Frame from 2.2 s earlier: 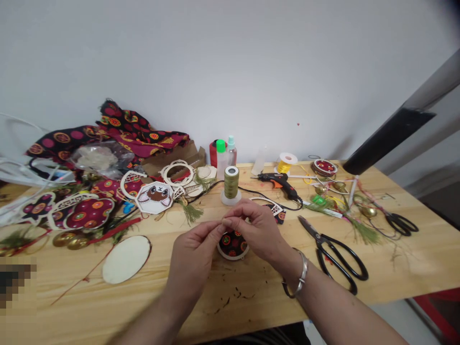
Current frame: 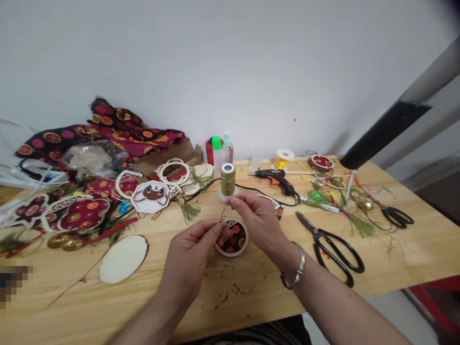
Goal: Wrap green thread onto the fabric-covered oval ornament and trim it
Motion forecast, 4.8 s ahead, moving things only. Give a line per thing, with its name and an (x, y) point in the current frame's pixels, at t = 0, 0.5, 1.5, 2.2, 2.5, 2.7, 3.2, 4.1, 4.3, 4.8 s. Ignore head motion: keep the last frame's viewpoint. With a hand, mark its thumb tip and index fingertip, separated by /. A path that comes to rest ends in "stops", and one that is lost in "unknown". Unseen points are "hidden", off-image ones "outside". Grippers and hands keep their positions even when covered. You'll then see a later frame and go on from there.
length of green thread: (224, 213) (214, 216) (209, 219) (185, 197) (184, 197) (201, 196) (220, 225) (219, 221) (214, 220) (208, 222)
left hand: (224, 225)/(227, 225) (214, 219)/(215, 213) (194, 214)/(194, 216) (126, 200)/(117, 199) (125, 199)/(118, 200) (174, 210)/(172, 201) (223, 229)/(225, 222) (221, 225)/(222, 225) (219, 224)/(219, 223) (198, 213)/(199, 211)
right hand: (231, 201)/(226, 206) (220, 220)/(202, 211) (222, 214)/(217, 217) (237, 196)/(234, 204) (237, 197)/(230, 195) (233, 200)/(225, 200) (218, 227)/(215, 224) (221, 215)/(211, 222) (218, 223)/(208, 232) (219, 227)/(222, 232)

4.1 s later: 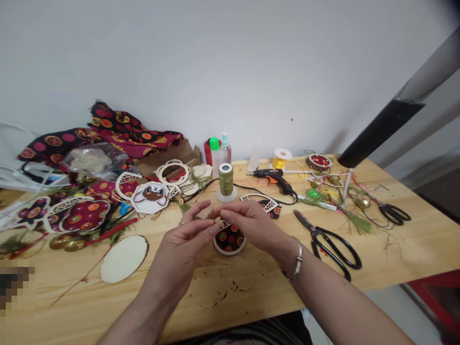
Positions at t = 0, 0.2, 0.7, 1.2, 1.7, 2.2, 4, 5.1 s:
large black scissors: (314, 232) (314, 232) (314, 232) (314, 232) (314, 232) (314, 232) hidden (256, 258)
length of green thread: (217, 219) (212, 218) (206, 220) (193, 212) (206, 214) (200, 230) hidden (216, 229)
left hand: (219, 224)/(219, 223) (216, 222)/(216, 221) (196, 212)/(197, 210) (160, 206)/(162, 201) (170, 232)/(172, 216) (186, 213)/(195, 201) unknown
right hand: (218, 214)/(209, 221) (215, 221)/(206, 231) (216, 225)/(220, 231) (225, 213)/(228, 218) (226, 212)/(229, 218) (222, 221)/(222, 227) (275, 218)/(272, 216) (255, 299)/(255, 266)

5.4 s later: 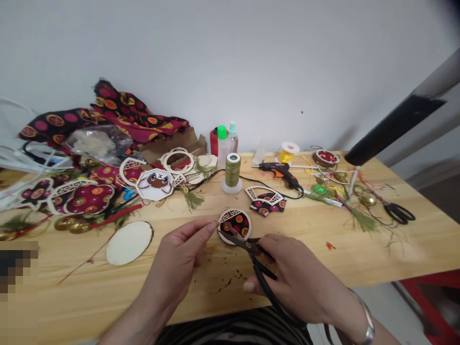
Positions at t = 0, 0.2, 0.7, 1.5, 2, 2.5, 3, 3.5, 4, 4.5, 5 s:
large black scissors: (251, 247) (249, 247) (250, 243) (252, 240) (244, 261) (294, 243) (324, 231) stops
length of green thread: (217, 224) (220, 231) (222, 231) (225, 228) (205, 234) (200, 232) (201, 234) (201, 236) (201, 238) (202, 231) (214, 217)
left hand: (216, 224)/(217, 225) (223, 228)/(223, 229) (228, 230)/(229, 229) (229, 229)/(229, 227) (208, 215)/(206, 214) (196, 212)/(196, 210) (201, 213)/(199, 212) (205, 216)/(204, 215) (204, 218)/(204, 217) (204, 217)/(204, 217) (214, 215)/(217, 217)
right hand: (248, 276)/(262, 266) (244, 273)/(256, 261) (246, 265)/(264, 261) (248, 261)/(265, 264) (243, 296)/(266, 287) unknown

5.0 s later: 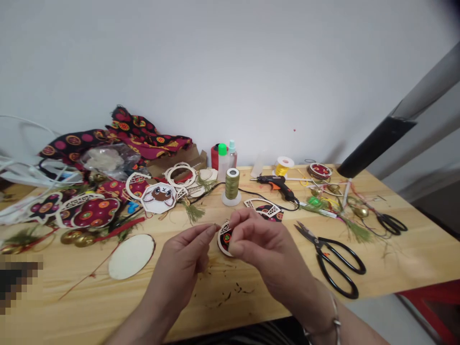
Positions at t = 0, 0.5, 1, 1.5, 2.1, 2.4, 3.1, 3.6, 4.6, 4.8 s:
length of green thread: (216, 228) (221, 228) (222, 228) (221, 230) (222, 231) (222, 231) (206, 256) (183, 262) (169, 258) (170, 248)
left hand: (216, 227)/(218, 229) (219, 226)/(220, 235) (220, 228)/(220, 237) (221, 231)/(222, 238) (223, 232)/(226, 233) (223, 233)/(225, 235) (207, 226)/(207, 228) (182, 220)/(181, 221) (175, 221)/(173, 216) (174, 218)/(172, 209)
right hand: (228, 249)/(236, 255) (224, 230)/(226, 238) (224, 231)/(224, 240) (223, 232)/(225, 242) (224, 234)/(225, 244) (223, 236)/(224, 242) (234, 234)/(232, 234) (222, 264)/(223, 267) (214, 265)/(214, 264) (224, 247)/(221, 254)

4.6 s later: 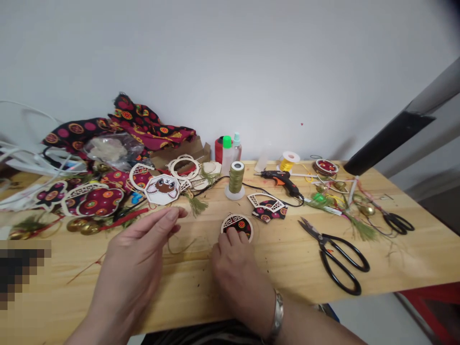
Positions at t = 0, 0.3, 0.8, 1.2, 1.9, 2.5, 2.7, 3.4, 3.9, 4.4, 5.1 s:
length of green thread: (174, 248) (175, 238) (206, 224) (214, 226) (232, 236) (228, 230) (228, 230) (230, 229) (214, 250) (212, 253) (221, 232)
left hand: (180, 212)/(177, 207) (179, 210)/(177, 200) (204, 221)/(207, 222) (214, 221)/(218, 219) (230, 236)/(236, 238) (230, 226)/(236, 223) (233, 228)/(238, 224) (235, 228)/(237, 238) (217, 217)/(220, 218) (216, 217)/(219, 221) (222, 220)/(227, 226)
right hand: (217, 257)/(217, 256) (228, 240)/(225, 246) (241, 222)/(238, 227) (236, 240)/(228, 245) (235, 225)/(231, 225) (231, 237)/(231, 236) (231, 232)/(231, 231) (231, 229)/(234, 220) (225, 283)/(223, 284) (230, 263)/(229, 271) (236, 233)/(233, 239)

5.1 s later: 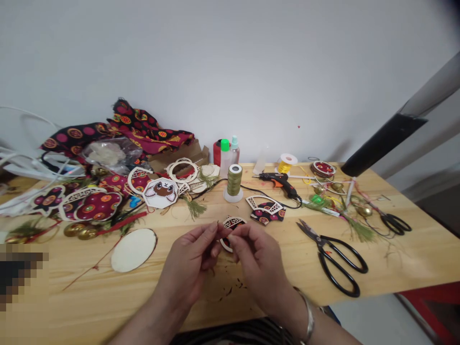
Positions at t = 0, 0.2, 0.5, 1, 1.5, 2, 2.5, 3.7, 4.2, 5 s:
length of green thread: (218, 235) (218, 235) (217, 235) (217, 236) (218, 236) (227, 235) (229, 232) (233, 237) stops
left hand: (220, 223)/(225, 229) (220, 223)/(225, 230) (219, 222)/(225, 229) (218, 222)/(223, 226) (219, 224)/(224, 227) (227, 232)/(231, 233) (230, 235)/(235, 240) (235, 237)/(244, 250) (236, 238)/(242, 247) (238, 243)/(241, 248)
right hand: (233, 236)/(231, 242) (226, 248)/(220, 253) (226, 251)/(221, 256) (226, 254)/(224, 258) (226, 254)/(222, 258) (229, 235)/(223, 229) (239, 227)/(230, 227) (234, 230)/(240, 241) (237, 224)/(240, 234) (236, 224)/(238, 234)

